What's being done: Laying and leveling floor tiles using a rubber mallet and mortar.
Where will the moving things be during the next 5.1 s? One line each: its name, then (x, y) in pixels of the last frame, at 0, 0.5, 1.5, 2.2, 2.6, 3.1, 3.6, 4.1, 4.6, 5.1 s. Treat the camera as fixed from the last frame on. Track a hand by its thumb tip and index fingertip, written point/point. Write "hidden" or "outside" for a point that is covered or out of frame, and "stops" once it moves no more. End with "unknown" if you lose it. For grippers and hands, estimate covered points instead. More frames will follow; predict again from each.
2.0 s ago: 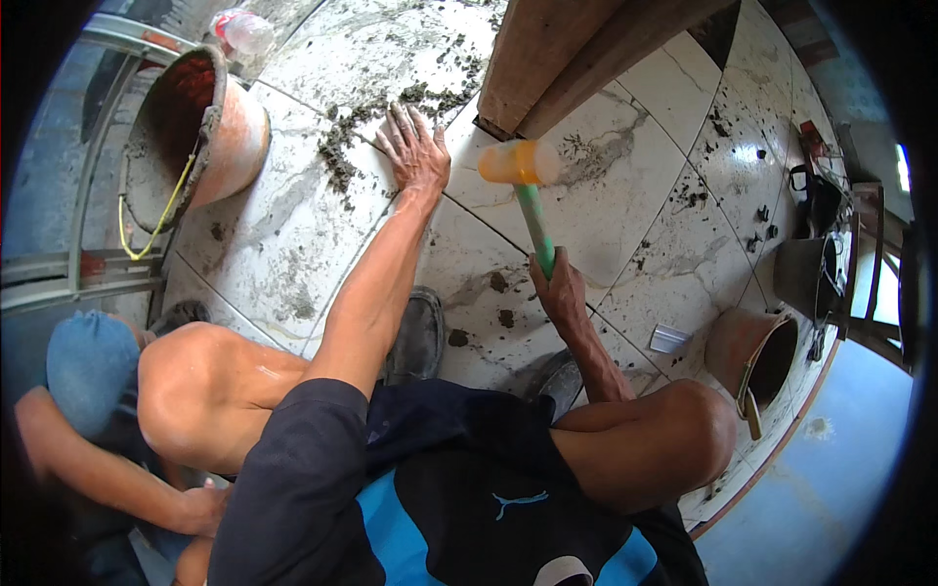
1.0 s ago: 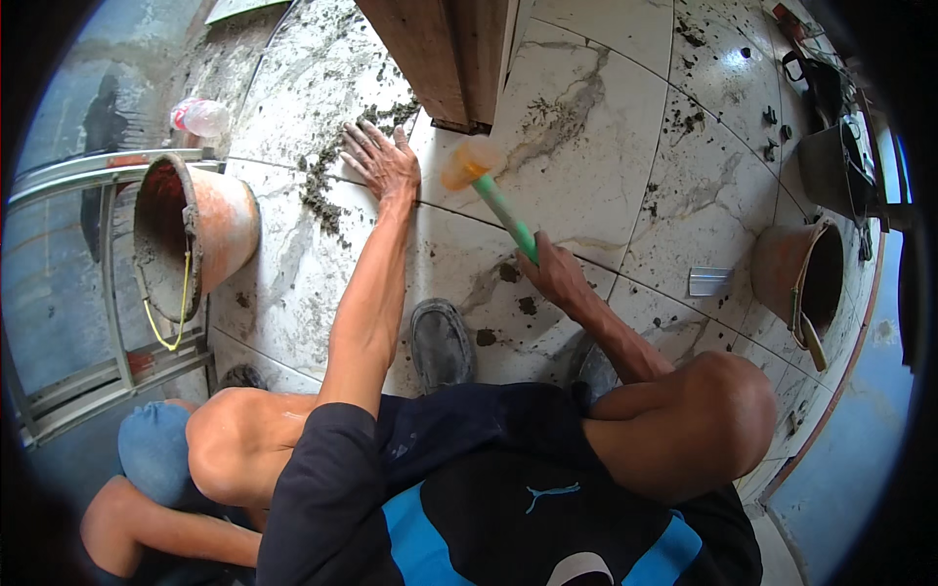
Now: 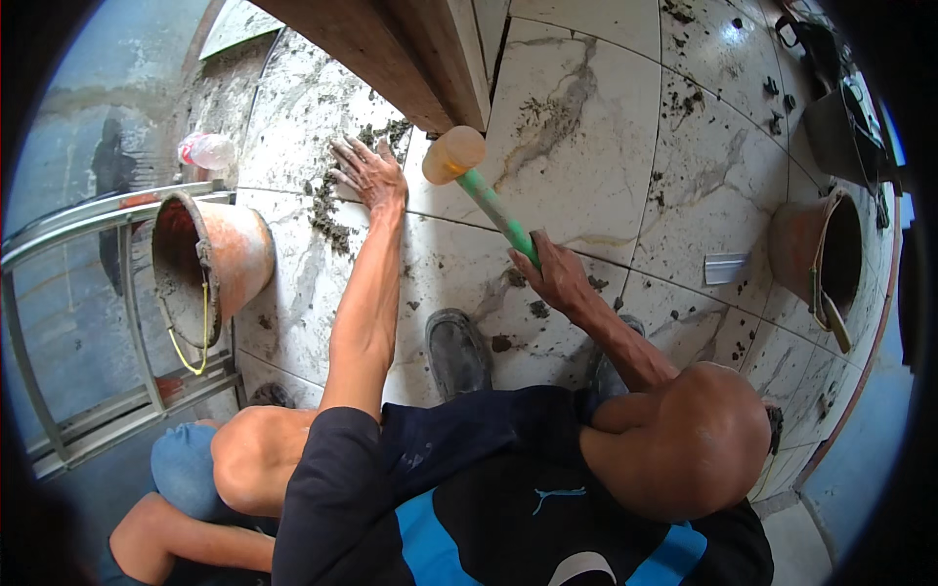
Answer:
rubber mallet with orange head and green handle: (484, 195) (499, 213) (605, 198) (626, 155) (632, 155) (618, 142) (619, 145) (627, 150) (627, 152) (647, 130)
right hand: (515, 257)/(532, 248) (530, 279)/(547, 267) (598, 260)/(598, 273) (610, 215)/(621, 225) (616, 208)/(622, 216) (609, 200)/(618, 207) (613, 187)/(616, 200) (612, 201)/(616, 210) (619, 201)/(626, 205) (643, 191)/(647, 199)

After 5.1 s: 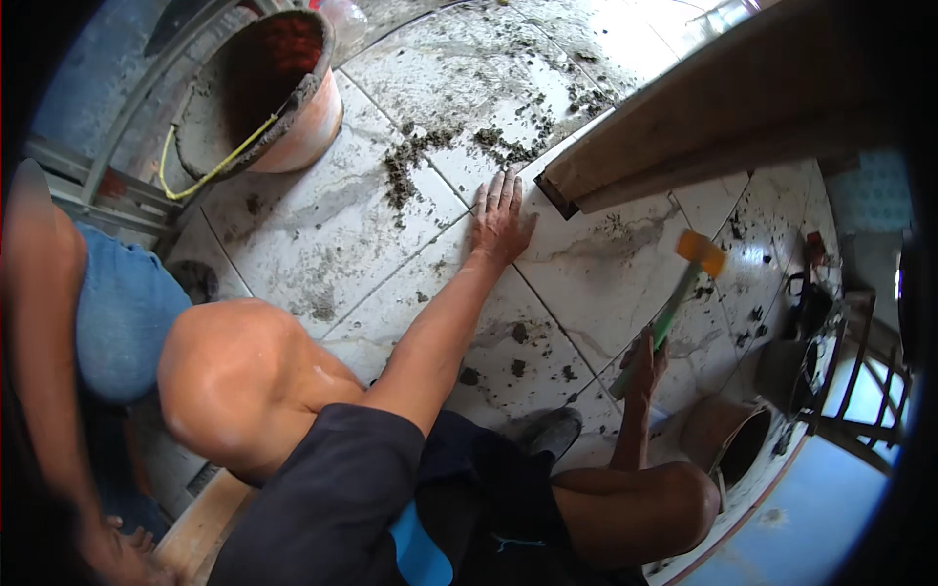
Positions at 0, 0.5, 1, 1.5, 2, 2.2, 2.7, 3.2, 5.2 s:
rubber mallet with orange head and green handle: (679, 293) (680, 279) (655, 272) (656, 264) (661, 263) (647, 259) (641, 257) (648, 254) (672, 293)
right hand: (648, 330)/(645, 336) (634, 312)/(632, 320) (628, 310)/(624, 322) (624, 297)/(617, 308) (622, 297)/(612, 308) (612, 301)/(604, 313) (608, 303)/(604, 316) (613, 297)/(610, 309) (643, 339)/(638, 344)

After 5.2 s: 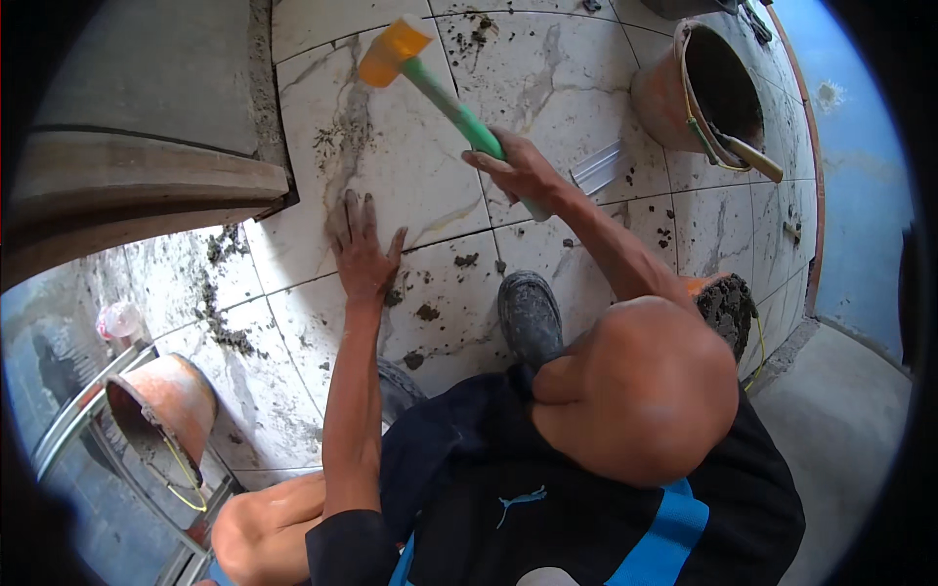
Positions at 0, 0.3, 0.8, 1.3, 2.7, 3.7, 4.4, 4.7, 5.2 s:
rubber mallet with orange head and green handle: (435, 92) (464, 69) (492, 123) (482, 121) (418, 161) (393, 149) (399, 180) (393, 204) (395, 211)
left hand: (401, 229)/(368, 198) (392, 215)/(367, 188) (388, 215)/(367, 186) (387, 218)/(368, 188) (331, 226)/(301, 210) (330, 226)/(298, 209) (336, 265)/(259, 267) unknown
right hand: (471, 159)/(484, 159) (530, 130)/(535, 119) (556, 164)/(554, 154) (554, 154)/(549, 146) (472, 203)/(478, 189) (443, 189)/(460, 173) (447, 216)/(456, 194) (447, 235)/(453, 207) (449, 235)/(453, 212)

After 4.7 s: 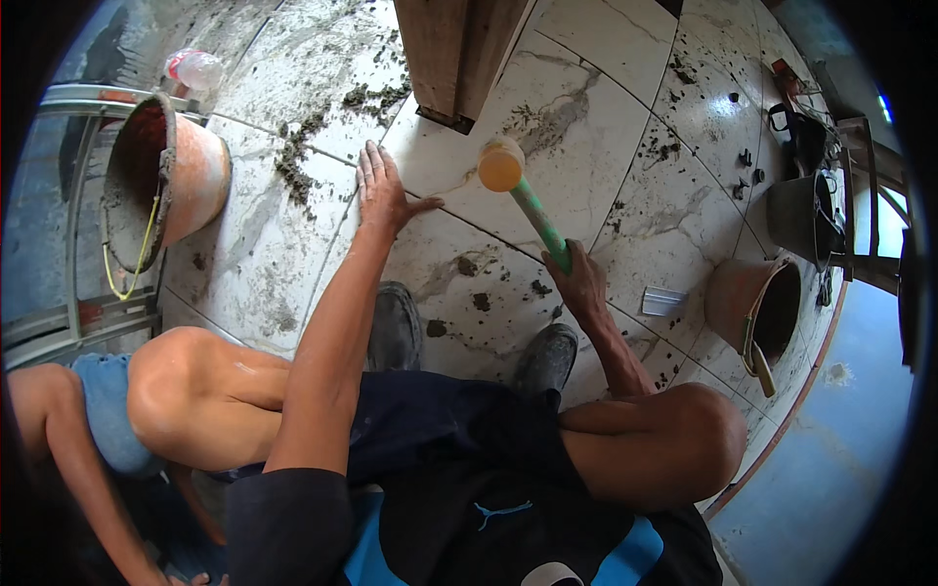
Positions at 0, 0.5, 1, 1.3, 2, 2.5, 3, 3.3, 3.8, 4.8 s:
rubber mallet with orange head and green handle: (528, 204) (524, 209) (498, 229) (509, 215) (555, 187) (558, 175) (556, 170) (529, 186) (534, 191) (451, 177)
right hand: (546, 259)/(565, 245) (547, 260)/(563, 247) (546, 265)/(556, 253) (553, 268)/(562, 257) (566, 240)/(579, 235) (573, 230)/(586, 224) (562, 232)/(577, 231) (532, 241)/(549, 244) (543, 237)/(558, 241) (475, 228)/(495, 222)

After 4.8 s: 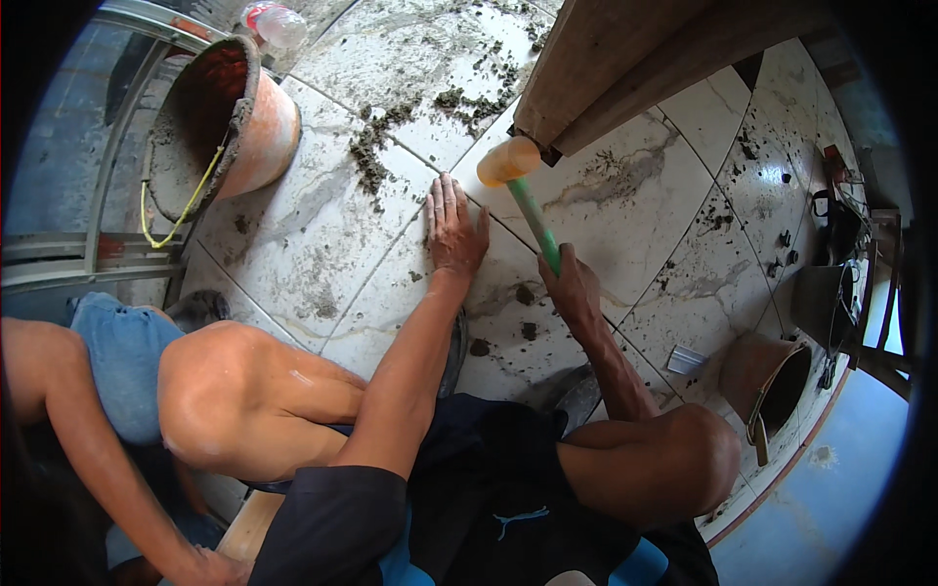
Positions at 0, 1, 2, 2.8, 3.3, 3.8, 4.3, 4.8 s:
rubber mallet with orange head and green handle: (528, 204) (567, 214) (554, 205) (559, 220) (539, 221) (547, 216) (554, 220) (555, 211)
left hand: (484, 209)/(454, 181) (516, 224)/(490, 191) (483, 130)/(457, 103) (478, 122)/(444, 95) (478, 123)/(448, 95) (476, 133)/(444, 104) (473, 137)/(433, 114) (497, 205)/(466, 181)
right hand: (541, 260)/(560, 257) (559, 271)/(576, 269) (559, 263)/(574, 265) (554, 274)/(569, 277) (543, 272)/(560, 274) (548, 274)/(566, 276) (555, 281)/(572, 283) (553, 268)/(570, 273)

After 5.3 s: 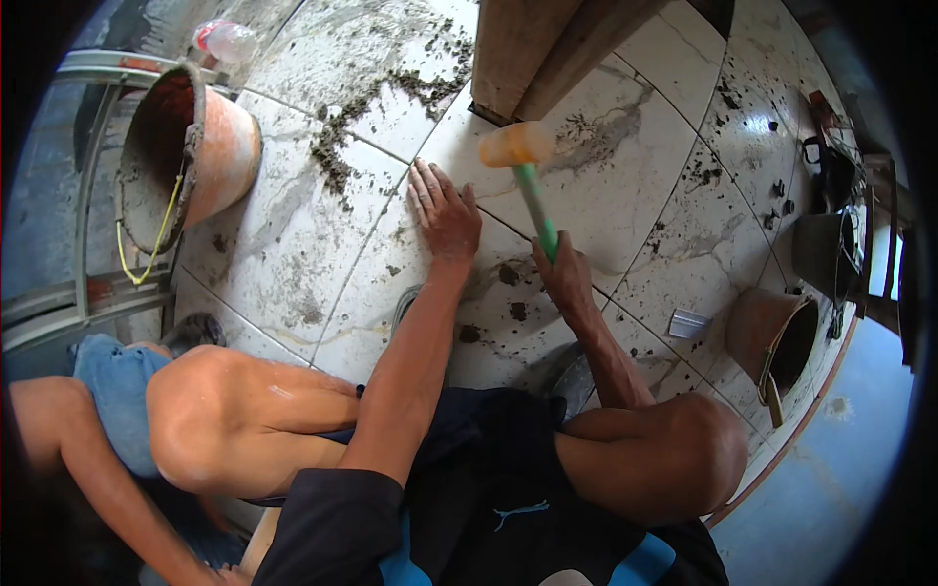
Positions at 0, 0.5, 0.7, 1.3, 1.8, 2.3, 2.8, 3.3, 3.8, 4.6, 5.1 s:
rubber mallet with orange head and green handle: (529, 188) (499, 167) (494, 166) (509, 173) (485, 171) (479, 166) (478, 172) (492, 172) (473, 172) (487, 174) (516, 189)
left hand: (468, 186)/(432, 165) (467, 193)/(434, 165) (467, 193)/(435, 166) (462, 192)/(421, 170) (446, 191)/(418, 169) (441, 191)/(418, 168) (440, 191)/(419, 169) (444, 193)/(422, 171) (439, 187)/(419, 162) (415, 171)/(336, 147) (408, 162)/(337, 145)
right hand: (535, 241)/(553, 245) (512, 225)/(533, 221) (511, 223)/(532, 220) (512, 229)/(533, 228) (504, 229)/(525, 227) (501, 227)/(521, 224) (499, 226)/(520, 224) (500, 232)/(518, 232) (492, 230)/(515, 228) (501, 240)/(521, 238) (538, 258)/(556, 247)

